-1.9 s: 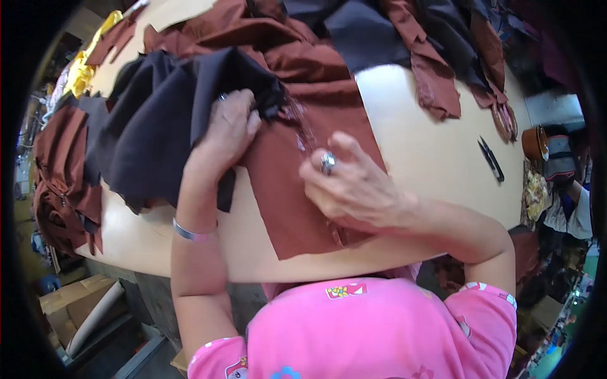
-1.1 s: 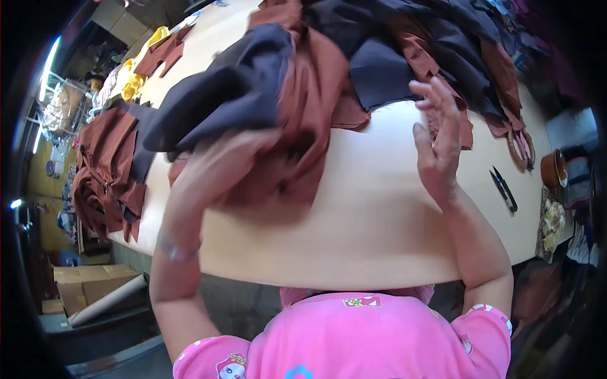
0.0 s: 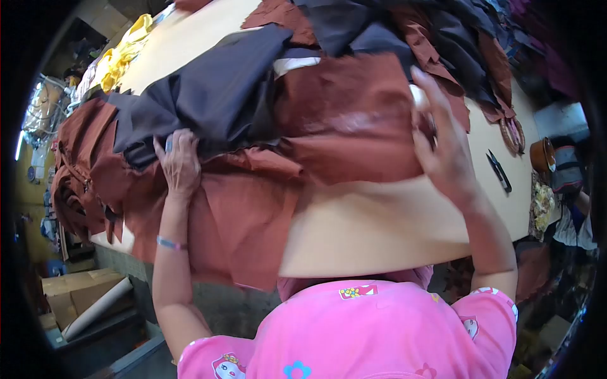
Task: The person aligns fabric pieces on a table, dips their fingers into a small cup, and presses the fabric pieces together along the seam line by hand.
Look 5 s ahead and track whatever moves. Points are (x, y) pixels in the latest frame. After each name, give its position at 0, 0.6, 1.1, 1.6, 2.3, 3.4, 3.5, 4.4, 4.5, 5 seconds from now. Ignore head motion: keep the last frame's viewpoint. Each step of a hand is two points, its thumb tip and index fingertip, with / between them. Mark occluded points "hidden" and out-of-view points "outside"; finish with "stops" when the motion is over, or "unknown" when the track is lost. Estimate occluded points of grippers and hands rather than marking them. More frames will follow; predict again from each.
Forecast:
brown and black sewn fabric piece: (247, 147) (307, 135) (327, 142) (312, 138) (318, 136) (320, 139) (321, 140) (326, 139) (327, 140) (332, 141)
left hand: (193, 140)/(191, 135) (317, 180)/(327, 152) (333, 193)/(350, 178) (363, 173)/(370, 163) (365, 173)/(368, 163) (369, 174)/(373, 169) (367, 175)/(371, 171) (371, 177)/(377, 169) (377, 178)/(382, 173) (379, 184)/(386, 183)
right hand: (423, 133)/(416, 75) (388, 123)/(389, 79) (379, 135)/(369, 95) (388, 142)/(378, 103) (395, 140)/(379, 109) (398, 138)/(383, 110) (395, 138)/(381, 109) (400, 138)/(382, 109) (400, 138)/(383, 109) (395, 139)/(378, 111)

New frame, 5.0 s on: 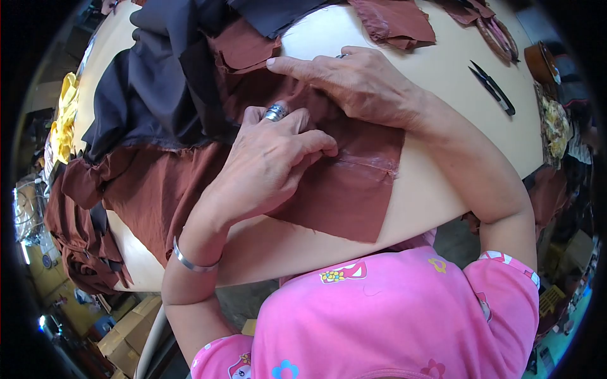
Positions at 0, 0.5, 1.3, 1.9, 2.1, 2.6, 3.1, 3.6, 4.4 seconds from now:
brown and black sewn fabric piece: (226, 133) (231, 137) (237, 138) (236, 134) (237, 134) (236, 137) (239, 136) (230, 135) (233, 133)
crusty yellowish cup cover: (554, 127) (554, 127) (554, 127) (554, 127) (554, 127) (554, 127) (554, 127) (554, 127) (579, 152)
left hand: (311, 157)/(320, 153) (313, 163)/(325, 155) (347, 160)/(356, 158) (362, 163)/(373, 164) (358, 164)/(380, 168) (370, 168)/(376, 160) (370, 164)/(383, 158) (363, 178)/(387, 168) (362, 178)/(388, 167)
right hand: (320, 85)/(272, 64) (323, 86)/(281, 64) (316, 88)/(276, 60) (317, 90)/(275, 58) (317, 91)/(276, 60) (320, 87)/(277, 59) (320, 81)/(275, 58) (381, 9)/outside unknown

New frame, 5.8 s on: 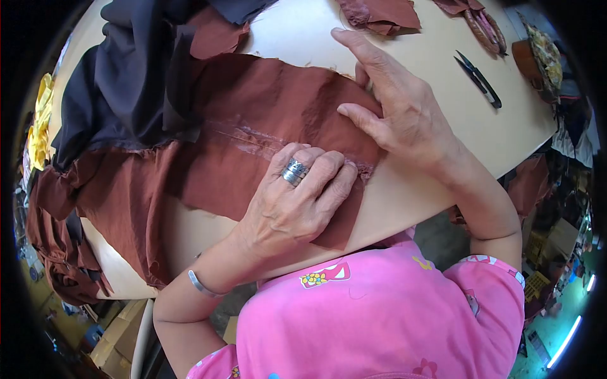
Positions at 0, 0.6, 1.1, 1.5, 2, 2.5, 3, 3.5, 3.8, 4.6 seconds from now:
brown and black sewn fabric piece: (201, 135) (198, 137) (206, 136) (204, 137) (203, 135) (202, 138) (198, 136) (202, 131) (203, 133) (191, 143)
left hand: (333, 191)/(347, 169) (331, 191)/(344, 164) (325, 209)/(344, 183) (328, 204)/(343, 178) (314, 203)/(339, 174) (307, 189)/(317, 157) (304, 192)/(318, 156) (296, 189)/(310, 160) (292, 192)/(311, 159) (257, 191)/(271, 158)
right hand: (349, 101)/(335, 31) (355, 111)/(328, 41) (362, 101)/(329, 58) (361, 103)/(326, 66) (362, 103)/(328, 65) (344, 96)/(303, 48) (335, 85)/(290, 32) (319, 99)/(277, 36) (344, 159)/(281, 73) (289, 79)/(240, 25)

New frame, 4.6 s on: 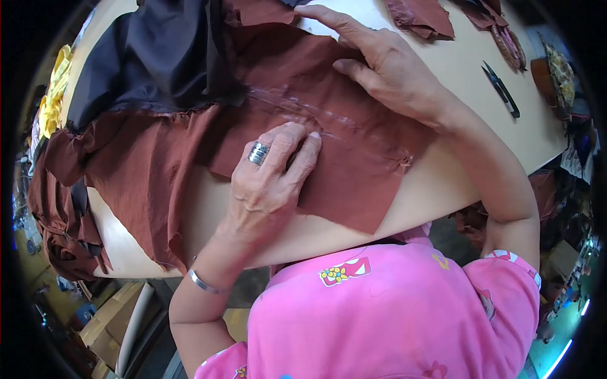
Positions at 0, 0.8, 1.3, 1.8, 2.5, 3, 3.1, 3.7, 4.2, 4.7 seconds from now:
brown and black sewn fabric piece: (237, 106) (242, 101) (242, 100) (245, 98) (244, 100) (232, 107) (230, 110) (241, 100) (212, 116) (213, 117)
left hand: (296, 166)/(317, 134) (300, 165)/(339, 134) (284, 155)/(304, 114) (275, 156)/(316, 115) (299, 160)/(328, 128) (347, 283)/(397, 251) (364, 366)/(416, 345) (258, 89)/(257, 66) (190, 101)/(179, 105) (196, 82)/(186, 89)
right hand: (342, 62)/(305, 3) (345, 61)/(303, 10) (334, 48)/outside (334, 50)/(287, 0) (337, 112)/(298, 20) (378, 155)/(339, 56) (377, 156)/(340, 56) (300, 47)/(275, 5) (315, 62)/(275, 19) (307, 57)/(264, 25)

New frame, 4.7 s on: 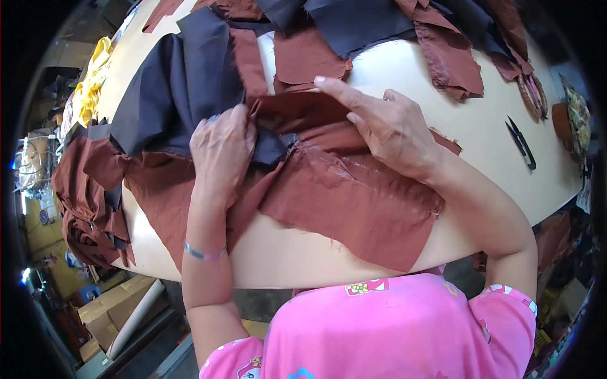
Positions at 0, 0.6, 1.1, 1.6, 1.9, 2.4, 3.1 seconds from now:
brown and black sewn fabric piece: (266, 153) (268, 167) (278, 178) (283, 181) (280, 181) (280, 177) (272, 175)
left hand: (251, 119)/(242, 124) (296, 215)/(300, 182) (299, 234)/(304, 222) (326, 219)/(353, 194) (338, 203)/(350, 189) (337, 196)/(338, 197) (330, 194)/(340, 183)
right hand: (355, 114)/(323, 84) (352, 116)/(316, 89) (354, 129)/(319, 106) (349, 131)/(315, 99) (358, 129)/(320, 99) stops

